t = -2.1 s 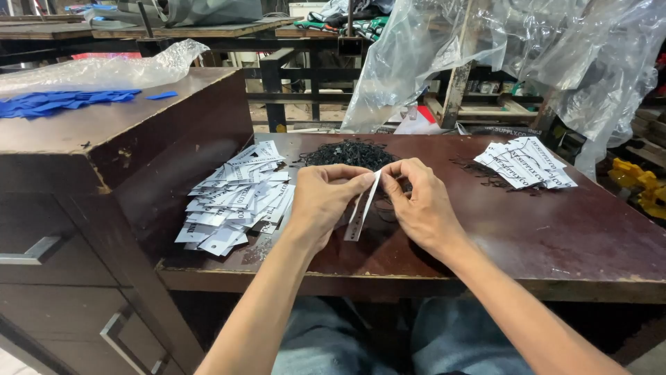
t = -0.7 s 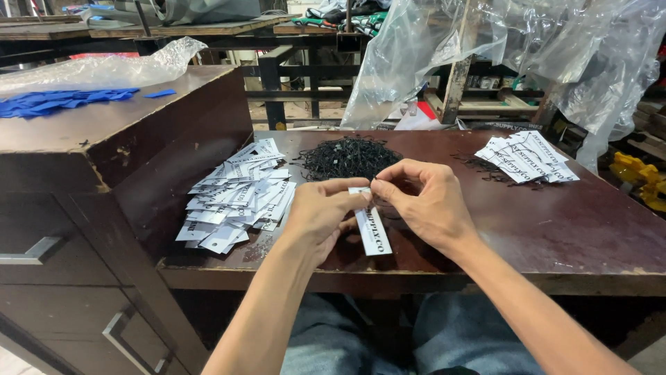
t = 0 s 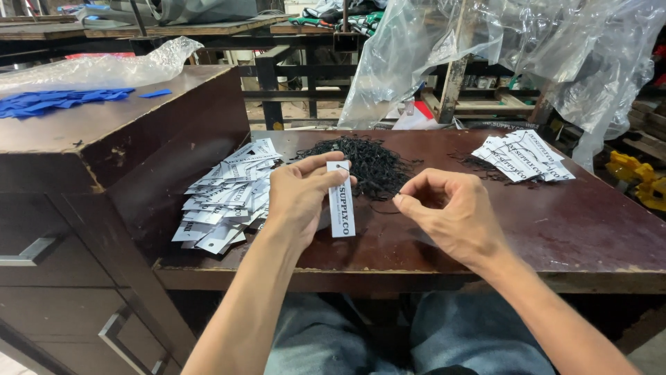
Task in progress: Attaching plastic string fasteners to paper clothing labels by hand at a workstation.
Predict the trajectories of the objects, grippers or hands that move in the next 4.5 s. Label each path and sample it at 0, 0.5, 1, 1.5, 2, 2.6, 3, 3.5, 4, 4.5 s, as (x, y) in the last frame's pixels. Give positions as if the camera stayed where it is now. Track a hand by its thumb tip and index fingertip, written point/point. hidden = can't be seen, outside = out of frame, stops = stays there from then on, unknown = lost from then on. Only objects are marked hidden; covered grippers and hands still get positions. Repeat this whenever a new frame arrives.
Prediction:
white printed paper label: (340, 199) (334, 189) (320, 180) (341, 175) (376, 164) (525, 137) (524, 152) stops
black string fastener: (373, 185) (375, 181) (375, 179) (351, 176) (379, 166) (526, 139) hidden hidden hidden hidden
white printed paper label: hidden hidden hidden hidden hidden hidden hidden hidden (278, 153) (303, 148)
left hand: (348, 176)/(342, 155) (336, 167)/(329, 149) (319, 158)/(308, 141) (337, 148)/(330, 138) (344, 154)/(335, 139) (333, 187)/(335, 185) (287, 157)/(288, 150) (257, 163)/(251, 154) (273, 160)/(257, 129) (302, 152)/(258, 111)
right hand: (396, 198)/(397, 201) (413, 203)/(413, 204) (422, 201)/(424, 200) (382, 202)/(376, 192) (394, 185)/(397, 175) (531, 146)/(545, 147) (529, 141)/(534, 142) (436, 184)/(433, 176) (405, 197)/(400, 189) (410, 201)/(412, 207)

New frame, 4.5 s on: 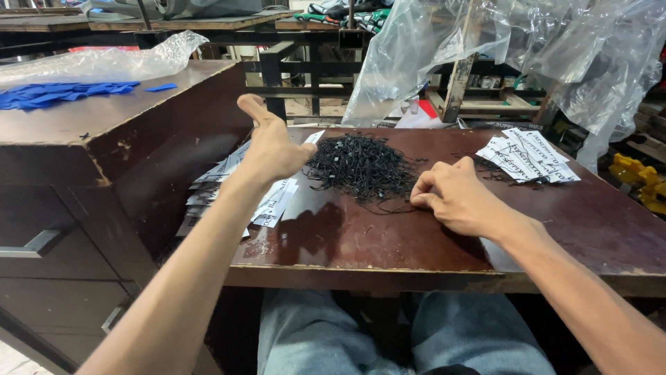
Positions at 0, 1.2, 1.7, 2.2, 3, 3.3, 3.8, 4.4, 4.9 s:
white printed paper label: (309, 144) (358, 180) (367, 174) (380, 204) (371, 215) (373, 218) (374, 222) (388, 224) (402, 212)
black string fastener: (412, 200) (455, 177) (420, 200) (409, 198) (400, 197) (399, 195) (400, 195) (399, 199) (384, 180)
left hand: (308, 148)/(265, 106) (357, 208)/(370, 212) (365, 172)/(369, 197) (390, 201)/(394, 194) (375, 212)/(378, 177) (374, 203)/(380, 175) (385, 203)/(395, 184) (386, 200)/(387, 187) (380, 191)/(378, 182)
right hand: (416, 199)/(418, 205) (452, 167)/(455, 152) (415, 195)/(418, 179) (408, 192)/(413, 170) (395, 190)/(399, 186) (396, 196)/(394, 180) (389, 195)/(399, 177) (385, 193)/(386, 183) (383, 175)/(379, 169)

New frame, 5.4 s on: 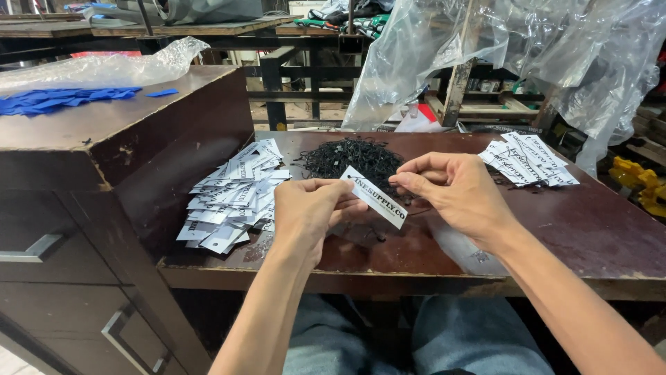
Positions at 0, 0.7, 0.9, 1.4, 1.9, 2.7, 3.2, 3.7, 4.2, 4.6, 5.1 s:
white printed paper label: (374, 197) (354, 190) (351, 190) (366, 189) (383, 178) (520, 154) stops
black string fastener: (375, 180) (387, 188) (391, 189) (367, 192) (383, 179) hidden hidden hidden hidden hidden hidden
white printed paper label: hidden hidden hidden hidden hidden hidden hidden hidden hidden (271, 147) (296, 159)
black string fastener: hidden hidden hidden hidden hidden hidden hidden hidden hidden (327, 203) (381, 154)
left hand: (350, 183)/(350, 187) (329, 182)/(329, 186) (327, 181)/(327, 185) (341, 175)/(337, 179) (350, 164)/(344, 169) (341, 193)/(348, 198) (255, 177)/(240, 173) (229, 162)/(232, 168) (234, 165)/(236, 160) (265, 165)/(263, 162) (292, 177)/(292, 172)
right hand: (392, 177)/(393, 176) (443, 198)/(438, 189) (452, 196)/(448, 188) (416, 195)/(408, 188) (416, 195)/(413, 210) (524, 144)/(526, 148) (440, 183)/(435, 183) (422, 202)/(417, 192) (336, 187)/(330, 185) (317, 190)/(324, 191) (405, 126)/(399, 135)

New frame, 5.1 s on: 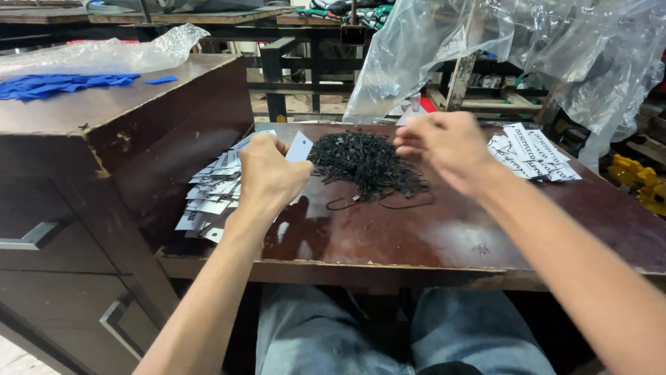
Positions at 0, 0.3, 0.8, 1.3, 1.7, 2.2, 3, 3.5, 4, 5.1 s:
white printed paper label: (297, 152) (325, 162) (370, 167) (382, 176) (383, 176) (375, 182) (377, 211) (360, 204) (361, 212) (340, 192)
black string fastener: (383, 148) (418, 160) (391, 184) (395, 183) (395, 182) (394, 178) (384, 181) (378, 178) (364, 186) (352, 189)
left hand: (293, 171)/(293, 165) (329, 178)/(330, 164) (370, 170)/(371, 169) (391, 185)/(383, 173) (401, 187)/(390, 171) (392, 198)/(382, 172) (383, 188)/(362, 169) (380, 187)/(372, 171) (364, 192)/(358, 172) (339, 173)/(330, 156)
right hand: (409, 120)/(401, 129) (433, 153)/(436, 155) (392, 179)/(392, 170) (390, 177)/(396, 165) (389, 176)/(397, 165) (396, 171)/(391, 164) (376, 173)/(379, 167) (373, 167)/(375, 166) (365, 180)/(366, 178) (378, 206)/(374, 195)

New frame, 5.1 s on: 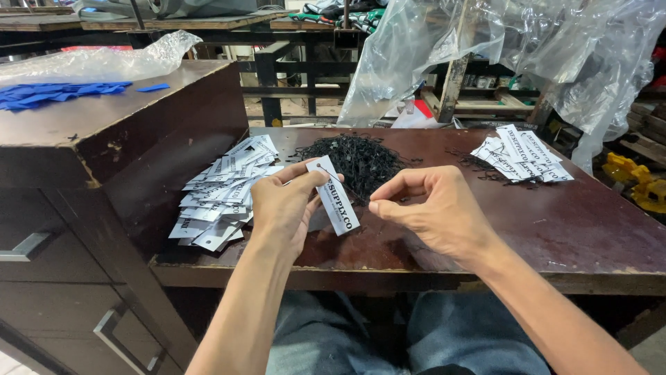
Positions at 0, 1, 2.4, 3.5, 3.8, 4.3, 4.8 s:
white printed paper label: (333, 195) (311, 181) (352, 185) (375, 183) (376, 183) (358, 179) (470, 119)
black string fastener: (346, 192) (307, 165) (345, 180) (376, 192) (376, 192) (362, 181) hidden
left hand: (332, 176)/(323, 159) (309, 163)/(301, 145) (358, 165)/(347, 148) (320, 187)/(328, 176) (346, 139)/(349, 161) (339, 150)/(340, 144) (322, 160)/(326, 156)
right hand: (371, 208)/(367, 198) (396, 226)/(393, 216) (345, 169)/(348, 171) (378, 185)/(367, 170) (379, 184)/(368, 168) (381, 196)/(367, 181) (491, 140)/(483, 132)

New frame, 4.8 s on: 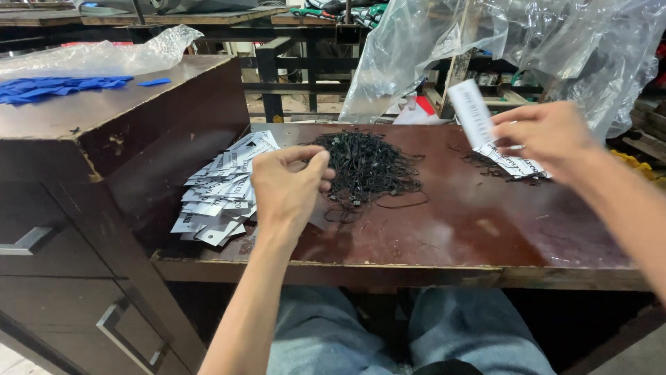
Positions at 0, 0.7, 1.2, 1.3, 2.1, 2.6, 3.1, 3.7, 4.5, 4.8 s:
white printed paper label: (473, 115) (501, 149) stops
white printed paper label: hidden hidden hidden hidden hidden (261, 154) (298, 153) (309, 135) (330, 188) (337, 198)
left hand: (325, 155)/(329, 152) (288, 164)/(298, 170) (248, 161)/(238, 147) (236, 153)/(234, 143) (235, 149)/(242, 155) (224, 146)/(236, 151) (296, 157)/(301, 151) (313, 140)/(322, 136) (339, 168)/(336, 173) (336, 180)/(332, 163)
right hand: (494, 136)/(486, 128) (489, 138)/(488, 137) (429, 182)/(424, 174) (431, 183)/(425, 174) (408, 190)/(402, 181) (411, 192)/(408, 187) (413, 185)/(412, 187) (430, 172)/(425, 172) (398, 187)/(396, 189) (387, 198)/(382, 199)

